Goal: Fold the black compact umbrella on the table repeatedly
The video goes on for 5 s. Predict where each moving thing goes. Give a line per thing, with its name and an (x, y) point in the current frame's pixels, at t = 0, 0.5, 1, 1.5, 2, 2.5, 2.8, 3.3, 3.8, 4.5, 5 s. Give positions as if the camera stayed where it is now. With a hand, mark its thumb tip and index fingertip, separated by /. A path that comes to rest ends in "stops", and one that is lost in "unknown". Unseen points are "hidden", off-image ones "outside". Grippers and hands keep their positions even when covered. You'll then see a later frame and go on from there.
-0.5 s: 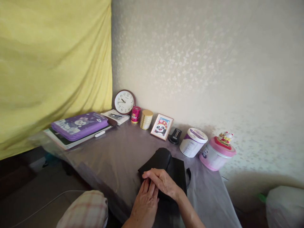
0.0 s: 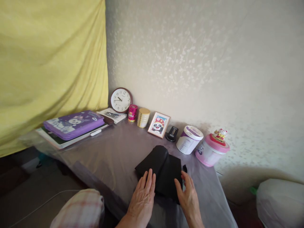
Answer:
black compact umbrella: (161, 172) (161, 172) (161, 172) (161, 172) (160, 171) (158, 169) (157, 169) (157, 169) (156, 168) (157, 169) (157, 171)
left hand: (147, 189)/(154, 175) (145, 191)/(154, 175) (143, 190)/(155, 174) (143, 191)/(155, 175) (143, 190)/(153, 174) (143, 189)/(150, 174) (145, 188)/(148, 175) (144, 189)/(152, 173) (145, 189)/(148, 173) (145, 188)/(144, 174) (143, 192)/(144, 177)
right hand: (178, 179)/(181, 172) (176, 185)/(179, 179) (169, 187)/(171, 184) (173, 185)/(177, 181) (172, 169)/(173, 179) (155, 156)/(157, 163) (152, 155)/(154, 163) (147, 156)/(148, 163) (153, 166)/(150, 163) (146, 157)/(144, 157) (145, 172)/(140, 170)

